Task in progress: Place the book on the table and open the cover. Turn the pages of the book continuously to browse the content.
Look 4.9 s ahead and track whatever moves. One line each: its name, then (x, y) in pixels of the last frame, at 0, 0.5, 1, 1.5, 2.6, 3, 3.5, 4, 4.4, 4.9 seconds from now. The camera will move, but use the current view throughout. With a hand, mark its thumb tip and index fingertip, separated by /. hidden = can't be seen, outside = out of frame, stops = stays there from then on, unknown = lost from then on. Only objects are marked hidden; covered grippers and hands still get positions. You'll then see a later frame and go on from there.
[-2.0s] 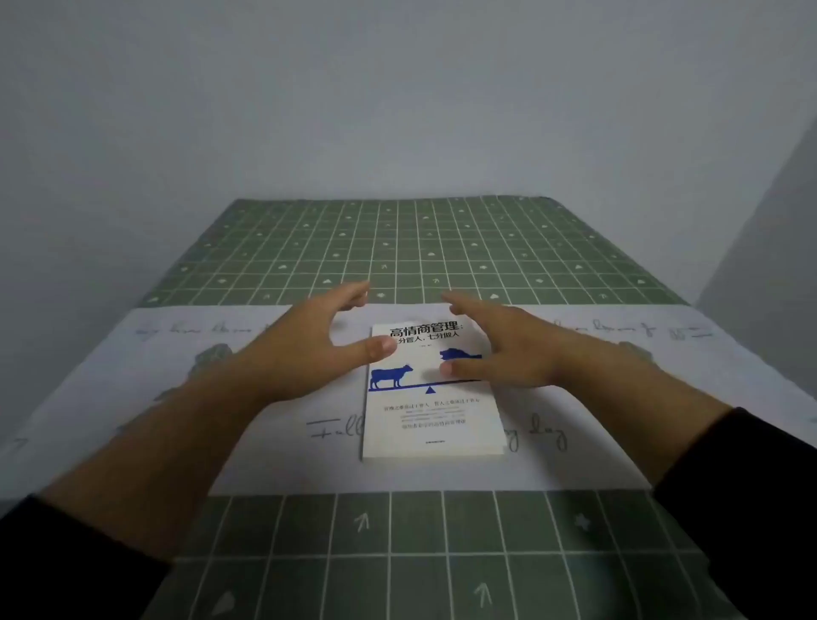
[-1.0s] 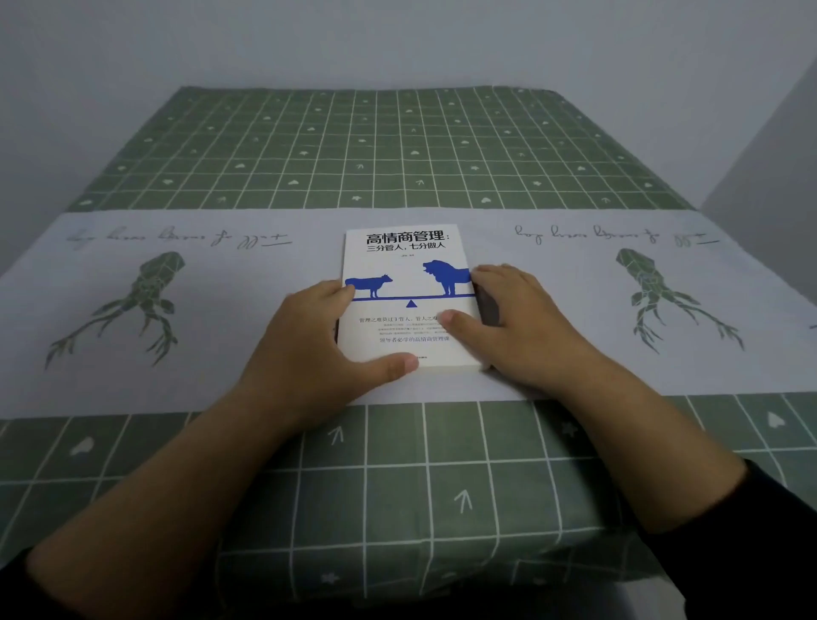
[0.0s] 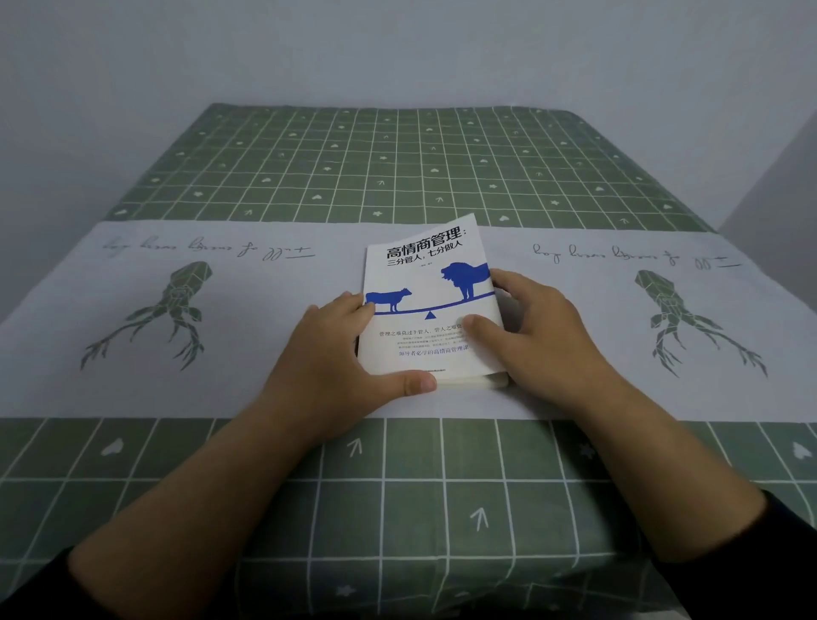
white paperback book with blue animals: (430, 309) (421, 316) (394, 304) (399, 307) (406, 309) (406, 310) (405, 310) (406, 309) (406, 307) (399, 309)
left hand: (437, 377)/(390, 312) (379, 295)/(397, 310) (297, 269)/(305, 254) (302, 313)/(292, 274) (364, 326)/(310, 285) (363, 318)/(310, 294) stops
right hand: (470, 318)/(461, 282) (444, 263)/(412, 236) (346, 372)/(346, 265) (353, 376)/(361, 275) (471, 316)/(486, 264) (469, 319)/(486, 263) (467, 319)/(481, 265) (462, 322)/(467, 267) (463, 295)/(471, 237) (433, 282)/(403, 260)

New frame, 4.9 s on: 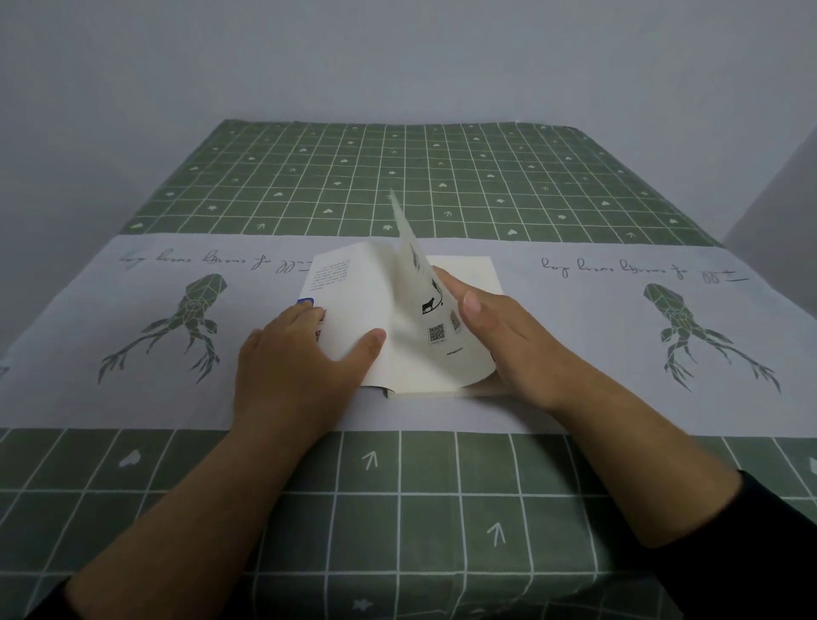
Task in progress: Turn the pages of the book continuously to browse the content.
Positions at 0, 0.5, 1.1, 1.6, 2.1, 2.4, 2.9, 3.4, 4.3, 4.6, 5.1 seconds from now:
white paperback book with blue animals: (414, 322) (408, 321) (402, 321) (399, 321) (397, 320) (395, 321) (399, 322) (400, 321) (407, 323) stops
left hand: (375, 330)/(322, 310) (354, 340)/(331, 318) (353, 327)/(334, 323) unknown
right hand: (450, 296)/(417, 274) (402, 306)/(382, 286) (394, 320)/(395, 303) (394, 337)/(381, 300) (372, 352)/(369, 294) (371, 352)/(366, 297) (368, 356)/(363, 302) (370, 354)/(363, 301) (469, 311)/(474, 275) (457, 326)/(473, 270) (460, 324)/(480, 272)

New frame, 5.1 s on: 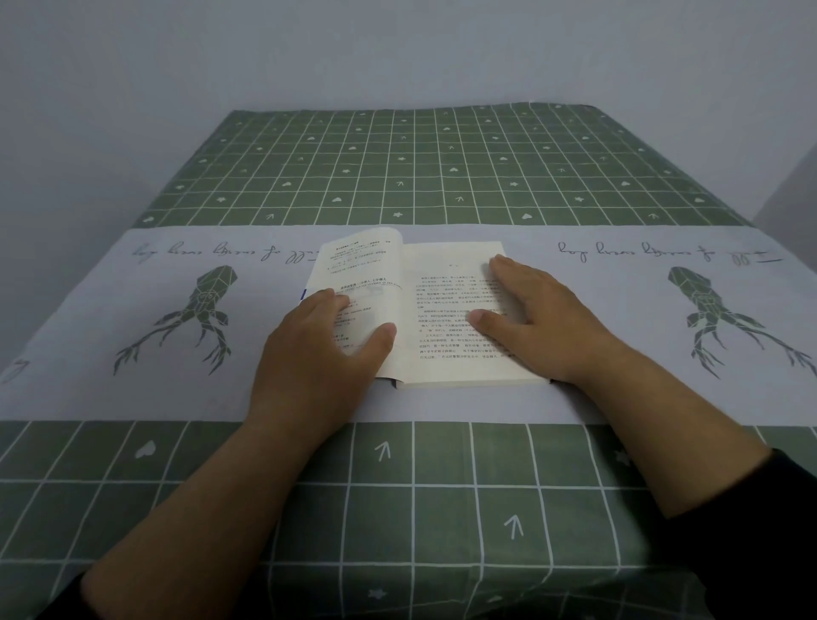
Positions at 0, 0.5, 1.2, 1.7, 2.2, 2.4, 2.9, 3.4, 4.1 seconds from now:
white paperback book with blue animals: (420, 311) (420, 311) (420, 310) (417, 311) (413, 314) (406, 314) stops
left hand: (385, 325)/(346, 294) (384, 325)/(346, 292) (385, 325)/(347, 295) (386, 324)/(345, 293) (377, 333)/(357, 317) (355, 336)/(360, 324) (308, 291)/(340, 350) (348, 316)/(326, 284) (345, 331)/(330, 306)
right hand: (473, 312)/(494, 258) (477, 309)/(494, 257) (479, 315)/(483, 265) (498, 265)/(455, 259) (431, 293)/(418, 235) (408, 312)/(387, 290) (391, 333)/(377, 308) (383, 349)/(376, 314) (383, 348)/(376, 315)

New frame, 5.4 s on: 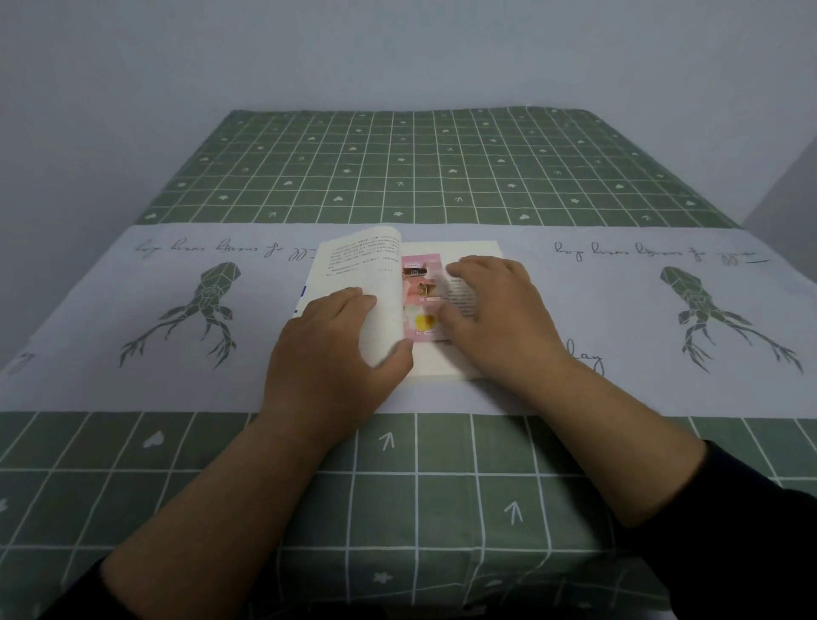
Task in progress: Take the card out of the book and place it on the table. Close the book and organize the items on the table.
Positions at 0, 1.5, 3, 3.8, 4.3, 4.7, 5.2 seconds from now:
white paperback book with blue animals: (401, 307) (403, 306) (401, 303) (401, 303) (399, 302) (404, 301) (428, 299)
pink picture card: (425, 297) (467, 294) (517, 295) (522, 285) stops
left hand: (404, 345)/(371, 306) (404, 346)/(388, 317) (434, 366)/(385, 313) (432, 364)/(383, 309) (358, 308)/(341, 287) (336, 292)/(273, 274) (392, 274)/(370, 253)
right hand: (436, 301)/(452, 268) (470, 301)/(487, 258) (513, 288)/(507, 294) (514, 290)/(511, 316) (525, 307)/(502, 318) (523, 297)/(506, 306) (508, 273)/(485, 264)

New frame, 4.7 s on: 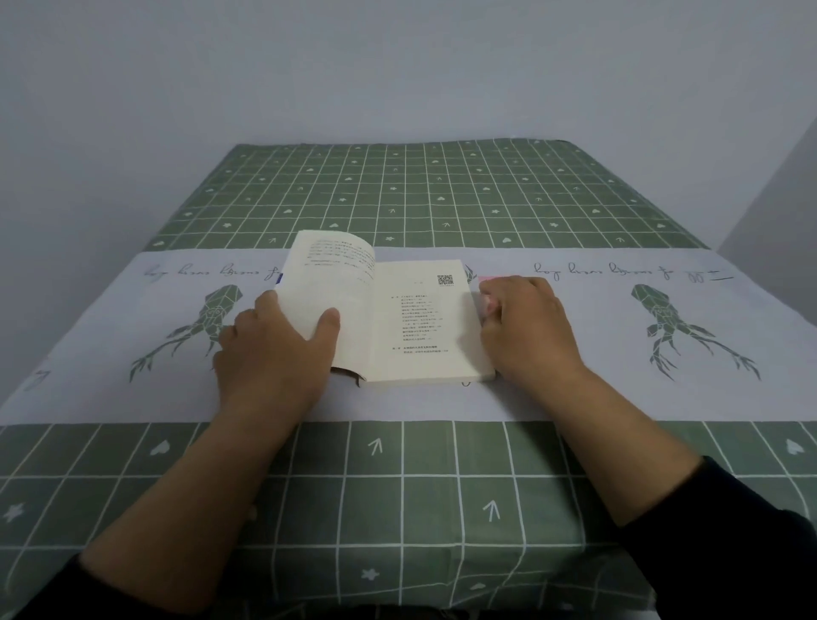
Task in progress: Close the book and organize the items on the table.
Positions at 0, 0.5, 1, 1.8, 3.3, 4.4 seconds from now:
white paperback book with blue animals: (393, 318) (412, 315) (425, 313) (417, 317) (351, 300) (348, 299)
left hand: (330, 310)/(272, 295) (379, 293)/(360, 275) (444, 339)/(430, 312) (476, 367)/(417, 325) (408, 330)/(355, 309) (384, 316)/(384, 297)
right hand: (501, 313)/(485, 322) (487, 291)/(466, 284) (481, 271)/(471, 286) (461, 330)/(463, 336) (403, 311)/(402, 314) (506, 315)/(493, 323)

